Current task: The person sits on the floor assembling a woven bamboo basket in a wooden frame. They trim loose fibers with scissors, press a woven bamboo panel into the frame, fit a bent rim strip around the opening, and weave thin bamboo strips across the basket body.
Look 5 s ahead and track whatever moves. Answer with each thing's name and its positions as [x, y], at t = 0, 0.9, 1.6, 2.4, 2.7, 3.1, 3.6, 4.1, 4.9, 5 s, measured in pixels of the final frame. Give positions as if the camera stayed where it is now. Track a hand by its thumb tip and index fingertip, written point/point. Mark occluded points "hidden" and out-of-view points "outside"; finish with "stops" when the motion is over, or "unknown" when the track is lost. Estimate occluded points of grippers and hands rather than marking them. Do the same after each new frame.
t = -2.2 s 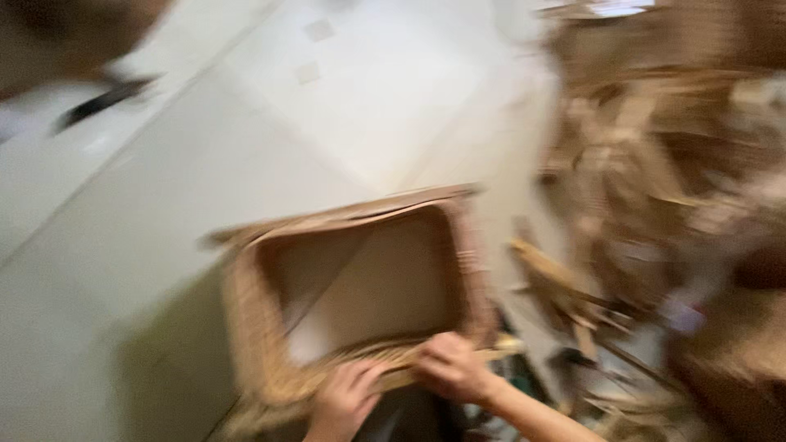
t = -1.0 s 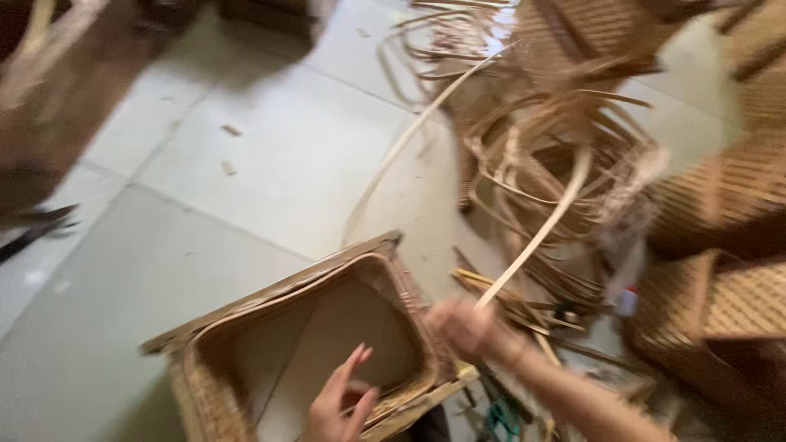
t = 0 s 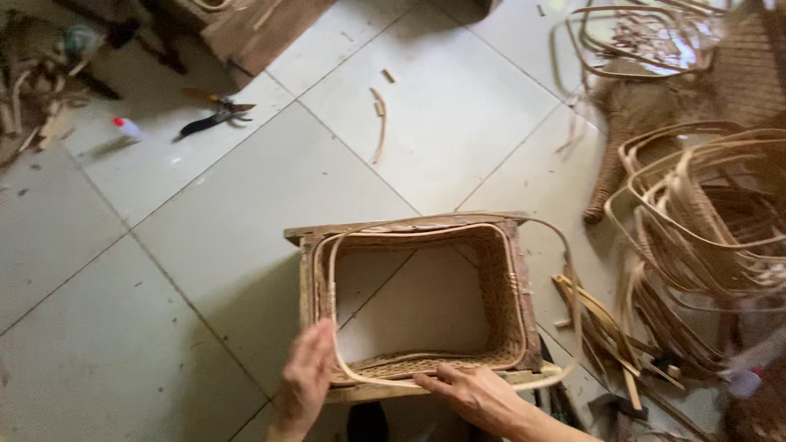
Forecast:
wooden frame holding a woven basket: [420, 307] [420, 307] [420, 307] [420, 307] [420, 307] [420, 307] [420, 307] [407, 308] [397, 313] [397, 313]
bent bamboo rim hoop: [452, 302] [436, 290] [430, 296] [404, 295] [404, 300] [404, 305] [403, 300] [407, 288] stops
left hand: [332, 351]/[329, 328] [356, 384]/[351, 371] [368, 412]/[344, 379] [347, 422]/[326, 388] [349, 421]/[327, 388] [350, 416]/[326, 387] [347, 415]/[325, 382] [359, 396]/[334, 361] [360, 385]/[346, 357] [361, 392]/[347, 366]
right hand: [456, 397]/[416, 371] [421, 381]/[401, 361] [417, 381]/[402, 373] [497, 230]/[505, 236] [502, 251]/[502, 253] [504, 316]/[512, 298] [515, 382]/[501, 357] [511, 370]/[497, 344] [496, 356]/[506, 348] [494, 360]/[503, 355]

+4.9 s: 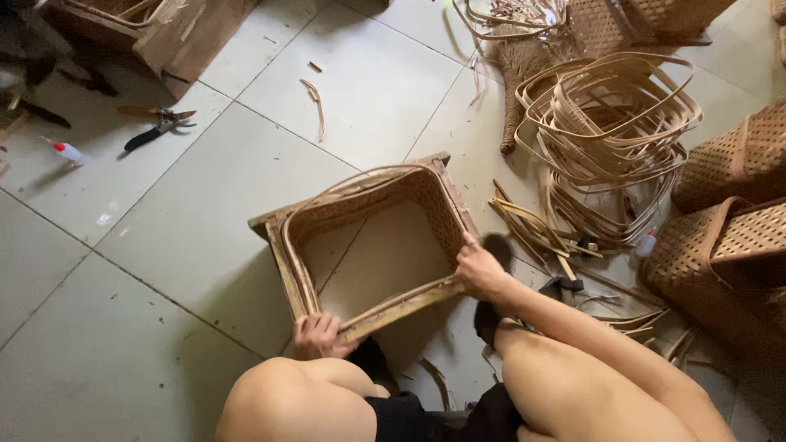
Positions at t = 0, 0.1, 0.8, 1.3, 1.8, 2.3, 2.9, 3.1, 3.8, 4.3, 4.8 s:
wooden frame holding a woven basket: [372, 252] [373, 253] [382, 266] [377, 254] stops
bent bamboo rim hoop: [375, 248] [374, 253] [380, 262] [386, 271] [389, 276] [382, 278] [367, 277] stops
left hand: [357, 342]/[338, 322] [360, 349]/[341, 330] [373, 356]/[347, 340] [292, 262]/[281, 264] [296, 265]/[272, 271] [348, 237]/[363, 206] [378, 223]/[375, 219] [379, 222]/[376, 217] [378, 234]/[375, 231] [381, 225]/[376, 220] [376, 229]/[371, 227]
right hand: [465, 285]/[471, 276] [464, 289]/[471, 283] [393, 181]/[360, 177] [367, 208]/[364, 207] [380, 238]/[379, 237] [374, 231]/[365, 217] [456, 234]/[458, 218] [451, 237]/[454, 220] [444, 220]/[451, 216] [473, 229]/[478, 229] [480, 295]/[464, 282]

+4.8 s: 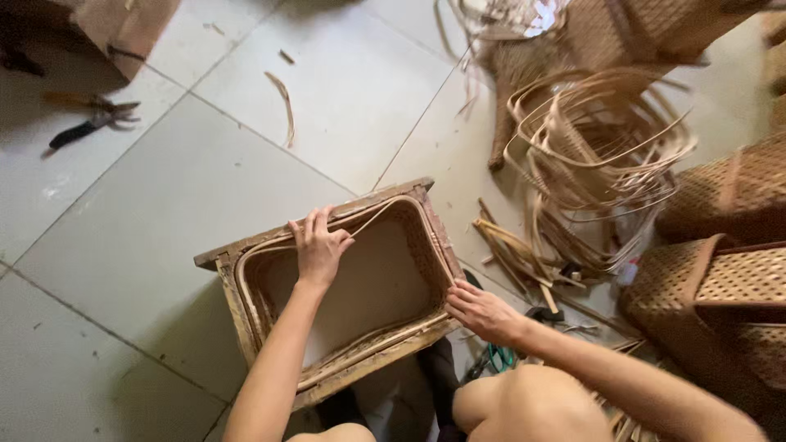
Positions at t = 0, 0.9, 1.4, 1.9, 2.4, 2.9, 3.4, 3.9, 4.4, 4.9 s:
bent bamboo rim hoop: [341, 295] [327, 226] [340, 239] [344, 242] [345, 249] [351, 270] [333, 249] [350, 266] [353, 269] [353, 262]
left hand: [352, 242]/[346, 240] [376, 245]/[340, 220] [372, 247]/[340, 222] [368, 242]/[340, 223] [240, 307]/[222, 304] [255, 291]/[229, 286] [274, 334]/[246, 323] [297, 409]/[294, 407] [292, 413]/[289, 406] [386, 355]/[384, 341]
right hand: [459, 320]/[443, 305] [372, 375]/[380, 359] [364, 364]/[371, 347] [364, 369]/[370, 352] [361, 257]/[350, 247] [349, 242]/[344, 236] [365, 259]/[354, 243] [383, 355]/[373, 346] [380, 355]/[368, 349] [457, 323]/[460, 316]

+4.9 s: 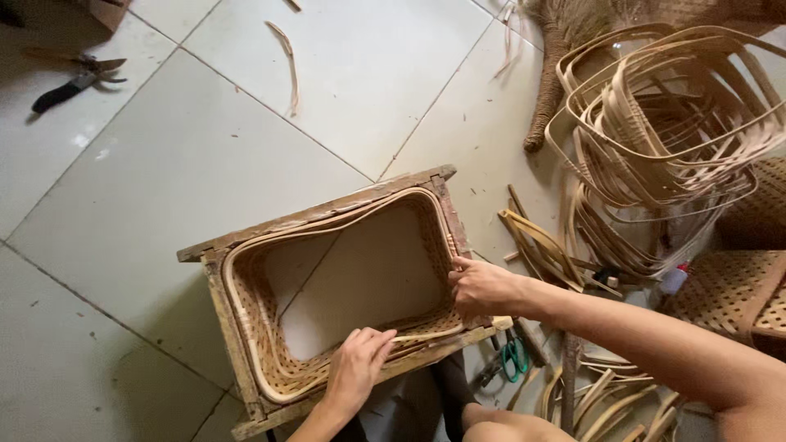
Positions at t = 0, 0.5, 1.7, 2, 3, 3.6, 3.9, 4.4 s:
wooden frame holding a woven basket: [344, 298] [340, 298] [288, 215] [323, 259] [340, 314] stops
bent bamboo rim hoop: [344, 296] [342, 295] [342, 311] stops
thin bamboo strip: hidden hidden [575, 282] [610, 306] [381, 275] stops
left hand: [391, 347]/[391, 333] [387, 356]/[383, 332] [393, 285]/[370, 250] [406, 337]/[383, 310] [438, 292]/[436, 286] [427, 293]/[425, 282] [431, 296]/[426, 285] [437, 298]/[429, 275]
right hand: [470, 317]/[474, 310] [463, 319]/[464, 311] [581, 293]/[586, 289] [631, 275]/[628, 269] [322, 197]/[335, 202] [309, 205]/[327, 203] [317, 206]/[330, 199] [307, 201]/[322, 200]

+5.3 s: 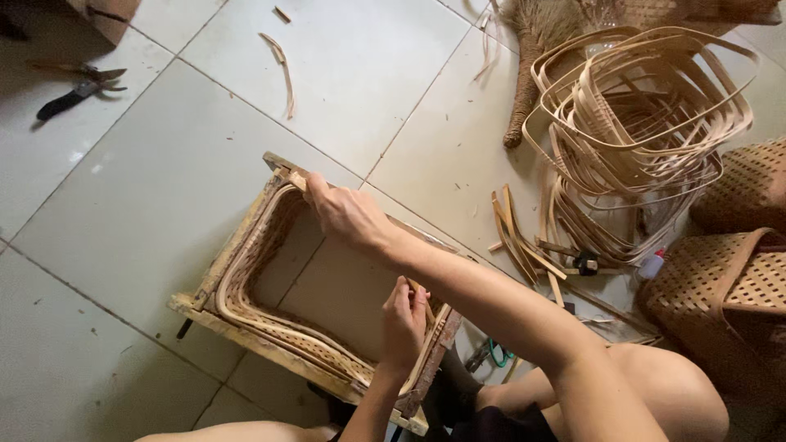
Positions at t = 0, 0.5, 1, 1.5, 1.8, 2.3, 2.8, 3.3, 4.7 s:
wooden frame holding a woven basket: [325, 297] [325, 297] [325, 297] [325, 297] [325, 297] [307, 275] [321, 281] [332, 274] [343, 282]
thin bamboo strip: [366, 249] [385, 246] [361, 257] [355, 260] [361, 254] [369, 269] stops
thin bamboo strip: hidden hidden hidden hidden hidden hidden hidden [630, 304] [355, 291]
left hand: [421, 288]/[419, 288] [421, 288]/[419, 287] [415, 283]/[412, 284] [412, 282]/[407, 285] [397, 280]/[392, 289] [366, 351]/[365, 338] [386, 335]/[381, 324] [396, 346]/[394, 349] [412, 300]/[412, 290]
right hand: [311, 189]/[320, 194] [314, 189]/[324, 193] [319, 218]/[318, 210] [315, 236]/[312, 226] [406, 211]/[395, 192] [515, 284]/[525, 287] [562, 304]/[551, 311] [694, 302]/[692, 305] [297, 225]/[304, 214]

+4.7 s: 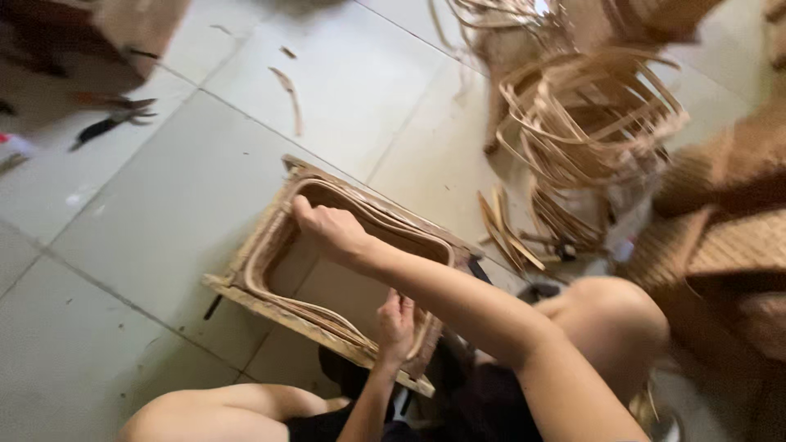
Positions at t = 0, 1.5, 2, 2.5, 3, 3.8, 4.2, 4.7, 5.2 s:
wooden frame holding a woven basket: [348, 273] [360, 263] [349, 207] [345, 212] [298, 227] [335, 269] [345, 270] [347, 268] [367, 268]
thin bamboo strip: [362, 258] [364, 198] stops
hammer with wooden handle: [538, 295] [538, 295] [538, 295] [527, 327] [521, 343] [489, 326] [477, 338] [492, 313] [461, 198]
left hand: [411, 291]/[411, 282] [365, 282]/[346, 248] outside [311, 296]/[283, 233] [300, 294]/[318, 266] [372, 349]/[375, 302] [379, 346]/[379, 303] [381, 349]/[383, 306] [396, 344]/[392, 301]
right hand: [305, 223]/[312, 212] [405, 367]/[395, 339] [411, 273]/[405, 253] [529, 225]/[518, 207] [507, 309]/[522, 300] [478, 328]/[479, 314] [470, 334]/[465, 323] [482, 313]/[481, 297] [452, 202]/[453, 194]

